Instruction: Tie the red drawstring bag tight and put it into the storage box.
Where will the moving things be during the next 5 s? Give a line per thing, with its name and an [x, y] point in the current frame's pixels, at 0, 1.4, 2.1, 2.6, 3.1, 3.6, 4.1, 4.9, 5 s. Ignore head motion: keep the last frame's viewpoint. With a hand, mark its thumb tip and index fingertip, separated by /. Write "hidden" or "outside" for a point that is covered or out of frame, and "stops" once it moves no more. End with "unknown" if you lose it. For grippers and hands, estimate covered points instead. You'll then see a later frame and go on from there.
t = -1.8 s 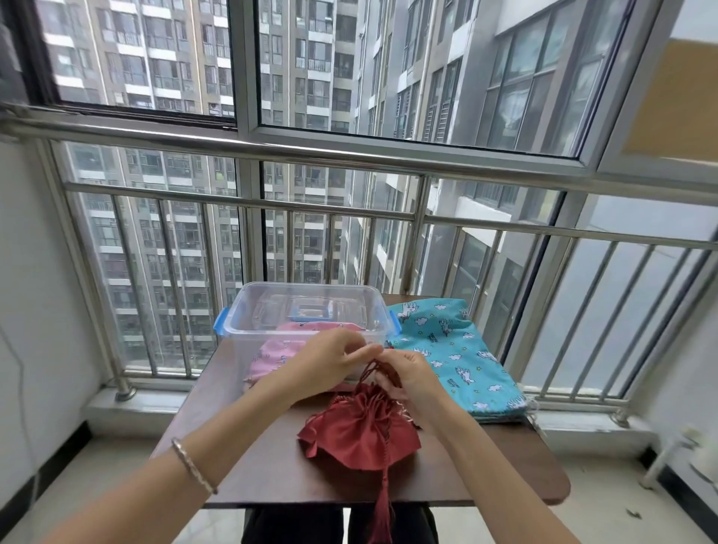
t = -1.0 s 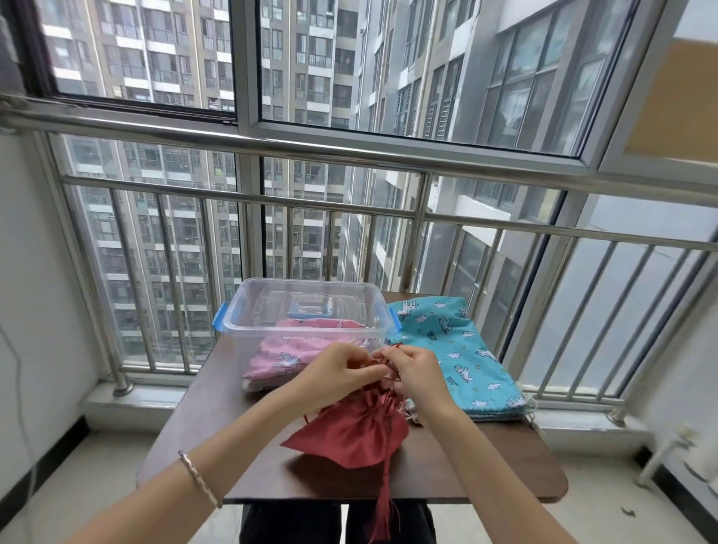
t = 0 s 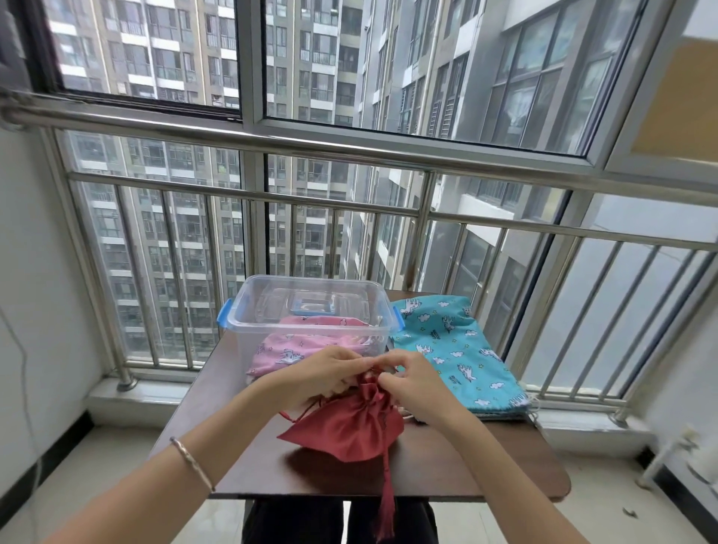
left hand: [375, 361]/[365, 379] [361, 375]/[350, 385] [358, 369]/[353, 389] [358, 374]/[351, 391] [329, 381]/[328, 393] [353, 360]/[346, 369] [368, 379]/[369, 374] [363, 393]/[364, 398] [360, 391]/[361, 397]
right hand: [378, 378]/[360, 366] [391, 336]/[371, 350] [381, 375]/[364, 370] [386, 356]/[379, 355] [382, 369]/[374, 370] [343, 406]/[340, 421] [366, 379]/[365, 393] [360, 384]/[359, 390] [361, 393]/[363, 387]

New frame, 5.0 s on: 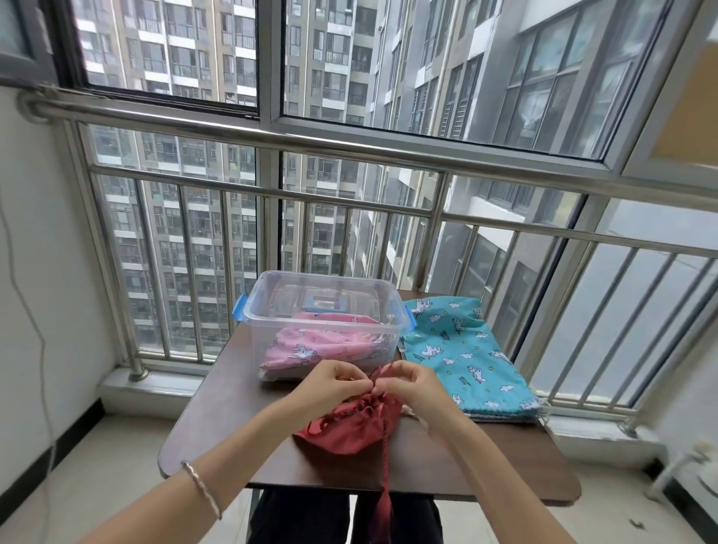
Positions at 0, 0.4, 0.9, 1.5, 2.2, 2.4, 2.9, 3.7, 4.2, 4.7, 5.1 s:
red drawstring bag: [353, 423] [359, 424] [349, 428] [363, 419] [358, 416] [360, 418] [364, 416] [358, 428] [359, 416] [362, 407] [361, 406]
left hand: [373, 387]/[373, 393] [371, 382]/[376, 389] [368, 381]/[368, 389] [377, 379]/[377, 386] [374, 374]/[378, 381] [376, 376]/[378, 382] [363, 384]/[363, 391] [346, 379]/[343, 383] [340, 364]/[341, 371] [355, 363]/[350, 372] [348, 379]/[350, 375]
right hand: [373, 389]/[376, 383] [378, 385]/[375, 377] [373, 384]/[369, 390] [381, 386]/[377, 384] [371, 379]/[370, 372] [373, 377]/[373, 378] [395, 368]/[391, 378] [384, 395]/[395, 397] [375, 376]/[384, 395] [383, 386]/[405, 403] [384, 383]/[407, 408]

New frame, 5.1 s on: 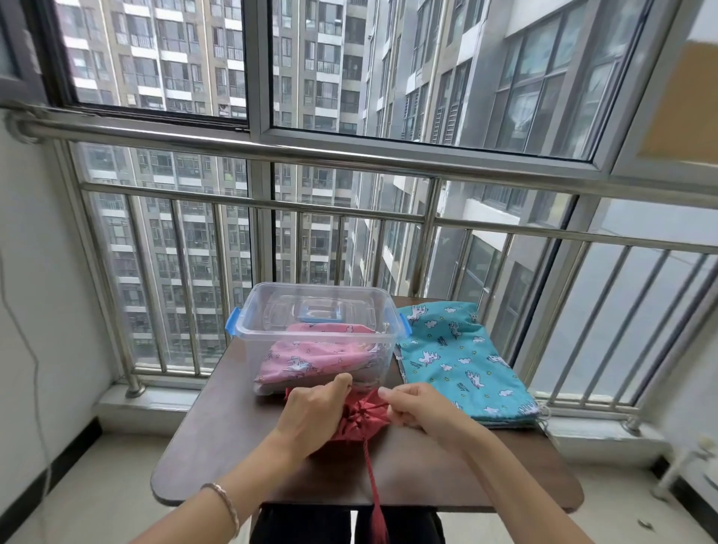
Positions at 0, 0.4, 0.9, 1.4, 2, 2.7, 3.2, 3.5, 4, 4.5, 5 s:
red drawstring bag: [357, 418] [360, 419] [359, 421] [359, 423] [357, 423] [360, 439] [357, 435] [356, 434] [352, 437] [341, 433] [343, 432]
left hand: [343, 391]/[345, 387] [354, 396]/[353, 394] [355, 396]/[352, 392] [353, 398]/[349, 393] [348, 389]/[344, 389] [357, 419]/[365, 421] [351, 411]/[358, 412] [350, 410]/[349, 414] [360, 405]/[370, 389] [353, 409]/[332, 387] [359, 411]/[353, 402]
right hand: [379, 394]/[403, 419] [374, 393]/[379, 413] [365, 404]/[365, 413] [358, 396]/[351, 402] [359, 393]/[353, 399] [361, 412]/[356, 417] [361, 410]/[356, 418] [361, 415]/[360, 425] [363, 418]/[363, 427] [360, 407]/[348, 398] [357, 407]/[355, 414]

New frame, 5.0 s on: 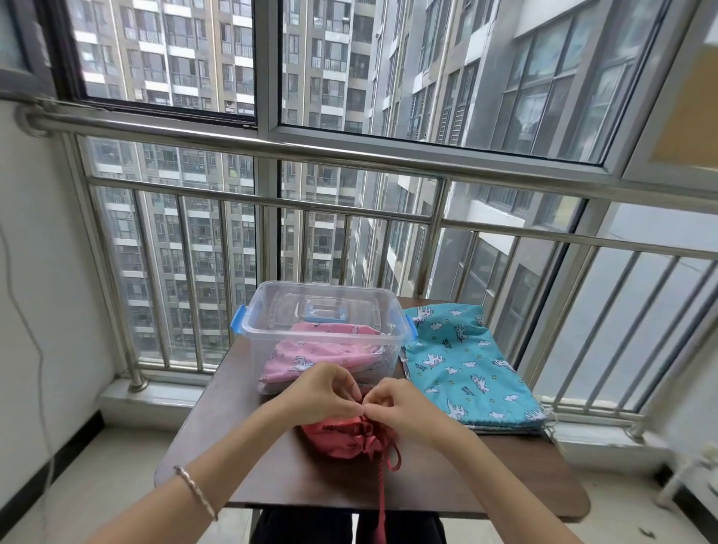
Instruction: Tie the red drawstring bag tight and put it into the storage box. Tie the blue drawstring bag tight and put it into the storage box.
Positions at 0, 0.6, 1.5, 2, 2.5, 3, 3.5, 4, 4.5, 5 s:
red drawstring bag: [348, 434] [352, 434] [350, 432] [347, 432] [383, 359] [337, 235] [339, 309] [337, 330] [318, 339] [318, 339]
left hand: [364, 414]/[358, 405] [362, 411]/[368, 415] [366, 402]/[372, 405] [351, 405]/[352, 410] [369, 359]/[387, 383] [304, 266]/[315, 250] [301, 335]/[295, 333] [317, 336]/[325, 339] [404, 292]/[412, 295] [430, 425]/[426, 397]
right hand: [362, 409]/[360, 417] [369, 420]/[361, 419] [367, 397]/[368, 400] [372, 407]/[374, 398] [400, 331]/[391, 315] [371, 244]/[367, 223] [353, 321]/[365, 322] [361, 361]/[345, 346] [424, 297]/[422, 303] [488, 430]/[477, 414]

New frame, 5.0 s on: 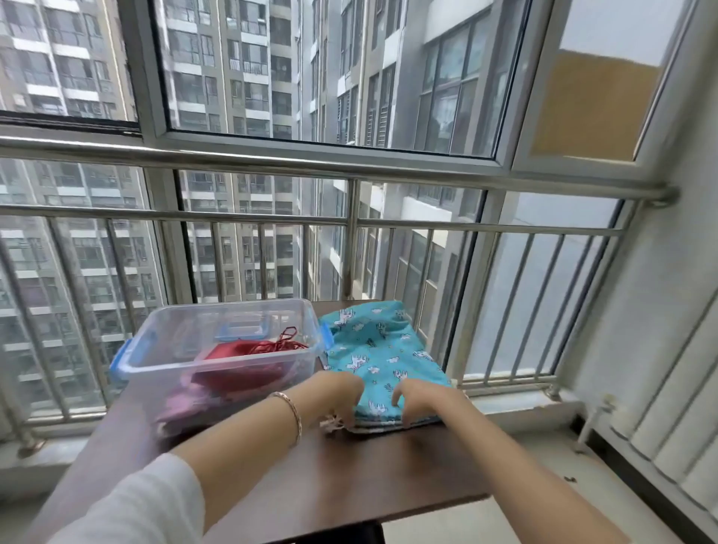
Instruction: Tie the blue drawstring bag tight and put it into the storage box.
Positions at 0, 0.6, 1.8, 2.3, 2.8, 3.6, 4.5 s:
blue unicorn drawstring bag: [379, 361] [387, 296] [280, 396] [273, 405] [271, 417] [275, 414] [270, 411]
left hand: [351, 431]/[348, 403] [371, 277]/[377, 286] [194, 271]/[193, 293] [208, 211]/[227, 209] [278, 196]/[303, 200] [310, 285]/[313, 301] [294, 266]/[283, 281]
right hand: [408, 424]/[400, 410] [407, 296]/[401, 303] [339, 290]/[360, 315] [350, 231]/[336, 234] [274, 289]/[270, 299] [292, 269]/[300, 282] [284, 286]/[283, 265]

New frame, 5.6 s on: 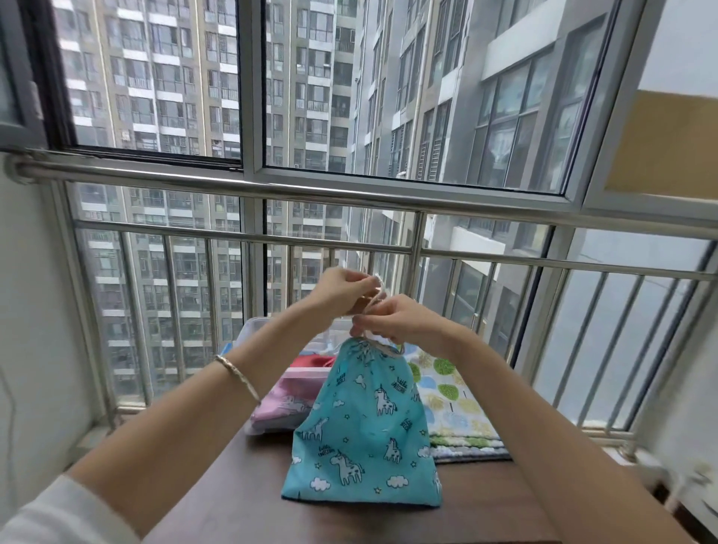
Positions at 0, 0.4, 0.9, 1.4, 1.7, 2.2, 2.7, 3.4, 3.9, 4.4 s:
left hand: [378, 282]/[380, 292] [382, 306]/[380, 315] [381, 315]/[379, 301] [390, 319]/[392, 321] [387, 315]/[385, 322] [381, 315]/[378, 325] [379, 316]/[370, 325] [377, 310]/[373, 320] [378, 310]/[372, 324] [357, 311]/[352, 317]
right hand: [353, 320]/[351, 336] [373, 312]/[372, 330] [376, 308]/[366, 315] [382, 301]/[370, 306] [379, 308]/[371, 304] [379, 310]/[377, 313] [379, 314]/[378, 317] [381, 314]/[389, 303] [371, 304]/[377, 316] [381, 330]/[385, 345]

